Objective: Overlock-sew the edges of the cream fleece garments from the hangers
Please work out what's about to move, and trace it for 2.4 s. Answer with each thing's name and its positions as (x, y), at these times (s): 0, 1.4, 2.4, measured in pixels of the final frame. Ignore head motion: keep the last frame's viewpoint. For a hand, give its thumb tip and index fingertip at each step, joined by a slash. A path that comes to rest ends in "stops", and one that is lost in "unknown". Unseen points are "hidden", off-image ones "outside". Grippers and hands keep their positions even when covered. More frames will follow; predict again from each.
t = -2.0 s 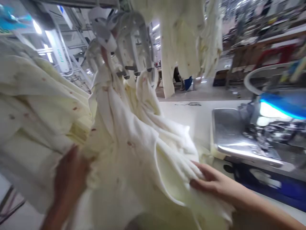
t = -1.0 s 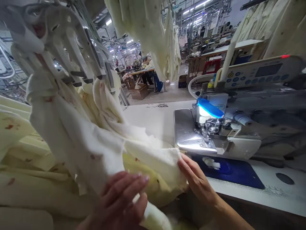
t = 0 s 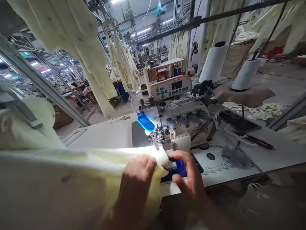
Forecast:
cream fleece garment: (81, 185) (92, 173) (97, 182)
left hand: (148, 159)/(151, 160) (159, 164)/(158, 153) (163, 200)/(167, 189)
right hand: (166, 170)/(168, 158) (163, 164)/(165, 154) (176, 191)/(174, 194)

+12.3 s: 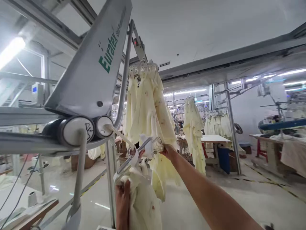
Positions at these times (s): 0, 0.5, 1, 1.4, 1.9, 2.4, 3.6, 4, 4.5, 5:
cream fleece garment: (142, 201) (144, 210) outside hidden hidden hidden hidden hidden hidden hidden
grey plastic clip hanger: (139, 157) (140, 164) outside stops
left hand: (125, 178)/(125, 176) (122, 189)/(122, 193) outside unknown

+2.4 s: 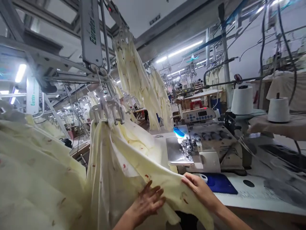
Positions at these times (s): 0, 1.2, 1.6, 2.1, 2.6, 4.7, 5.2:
cream fleece garment: (131, 172) (139, 156) (150, 150) (150, 154) (151, 153) hidden (137, 153)
left hand: (162, 208)/(164, 198) (180, 161)/(183, 157) (186, 160)/(181, 166) (182, 155)/(179, 160) (182, 152)/(179, 155) unknown
right hand: (182, 178)/(185, 186) (194, 153)/(194, 153) (194, 167)/(194, 177) (192, 165)/(195, 165) (192, 161)/(191, 156) (168, 174)/(152, 185) (169, 166)/(174, 151)

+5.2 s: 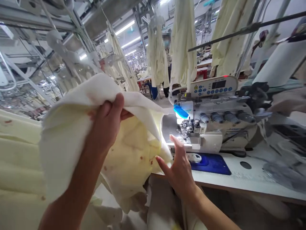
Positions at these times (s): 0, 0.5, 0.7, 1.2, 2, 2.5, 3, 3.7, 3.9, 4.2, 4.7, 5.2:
cream fleece garment: (120, 141) (138, 144) (129, 139) (123, 137) (134, 133) (135, 132) (130, 135) (127, 138) (133, 138) (134, 137) (138, 137) (131, 140)
right hand: (161, 154)/(170, 137) (195, 145)/(192, 145) (191, 138)/(191, 136) (159, 171)/(155, 164) (183, 156)/(183, 154) (187, 148)/(191, 146) (190, 143)/(190, 137) (183, 164)/(180, 162) (192, 174)/(189, 175) (183, 162)/(184, 154) (195, 172)/(203, 183) (201, 171)/(202, 172)

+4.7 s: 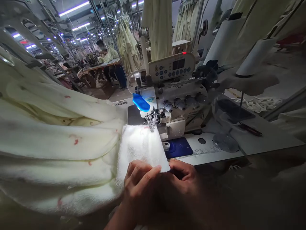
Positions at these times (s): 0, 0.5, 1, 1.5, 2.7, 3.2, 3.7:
cream fleece garment: (84, 150) (75, 157) (86, 162) (80, 161) (69, 178) (81, 152) (84, 146)
left hand: (152, 172)/(159, 166) (156, 174)/(161, 164) (113, 149)/(109, 141) (94, 115)/(86, 112) outside (144, 139)/(147, 128) (144, 154)/(154, 142)
right hand: (163, 171)/(171, 181) (168, 167)/(170, 168) (171, 163)/(168, 167) (162, 155)/(161, 161) (161, 154)/(161, 159) (170, 167)/(162, 168) (166, 153)/(160, 151)

